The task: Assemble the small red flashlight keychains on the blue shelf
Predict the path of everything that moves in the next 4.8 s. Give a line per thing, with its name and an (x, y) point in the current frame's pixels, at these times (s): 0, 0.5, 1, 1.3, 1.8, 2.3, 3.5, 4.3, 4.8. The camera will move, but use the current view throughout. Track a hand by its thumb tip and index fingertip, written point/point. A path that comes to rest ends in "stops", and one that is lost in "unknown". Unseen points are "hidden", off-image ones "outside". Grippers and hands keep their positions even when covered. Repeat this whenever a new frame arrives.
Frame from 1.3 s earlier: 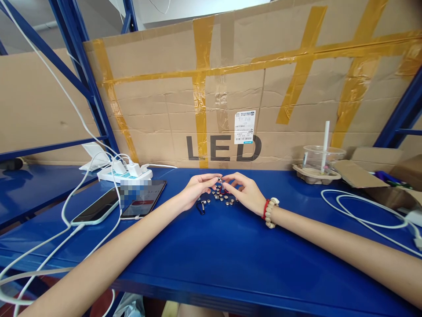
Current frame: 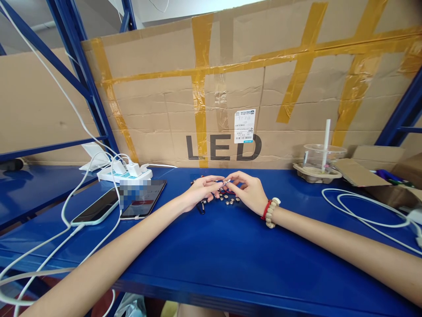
left hand: (227, 183)/(227, 179) (220, 179)/(221, 177) (222, 183)/(225, 183) (223, 183)/(226, 182) (226, 186)/(224, 173) (227, 191)/(224, 176) (226, 183)/(228, 183) (228, 182)/(228, 189) (216, 177)/(217, 177)
right hand: (228, 182)/(226, 181) (223, 185)/(220, 181) (221, 191)/(224, 197) (223, 190)/(225, 196) (227, 184)/(223, 185) (226, 186)/(220, 186) (229, 179)/(221, 177) (229, 180)/(220, 178) (232, 177)/(223, 174)

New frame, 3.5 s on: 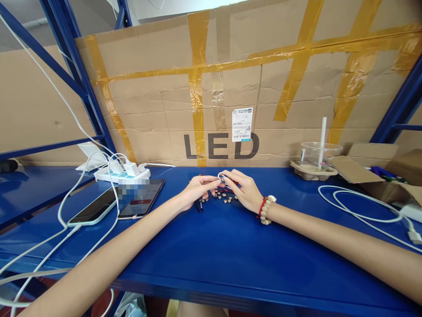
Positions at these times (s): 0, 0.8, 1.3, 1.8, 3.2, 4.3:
black carabiner clip: (199, 206) (199, 206) (199, 206) (199, 206) (223, 185) (218, 180)
left hand: (223, 181)/(225, 181) (225, 181)/(226, 188) (214, 176)/(214, 176) (215, 184)/(215, 180) (222, 181)/(223, 180) (228, 185)/(225, 184)
right hand: (226, 178)/(218, 176) (226, 179)/(218, 177) (229, 175)/(221, 172) (230, 181)/(223, 177) (217, 190)/(217, 186) (224, 179)/(217, 177)

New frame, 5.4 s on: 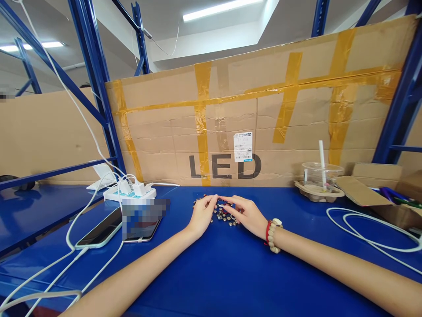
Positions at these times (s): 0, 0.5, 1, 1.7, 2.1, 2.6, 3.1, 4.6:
left hand: (218, 194)/(218, 206) (219, 195)/(222, 202) (223, 196)/(224, 203) (228, 202)/(227, 205) (223, 200)/(224, 201) (224, 204)/(226, 205) stops
right hand: (225, 206)/(218, 197) (223, 209)/(220, 204) (222, 211)/(219, 207) (223, 208)/(220, 208) (223, 209)/(218, 206) (223, 212)/(224, 217) (223, 214)/(225, 220) (225, 211)/(221, 212)

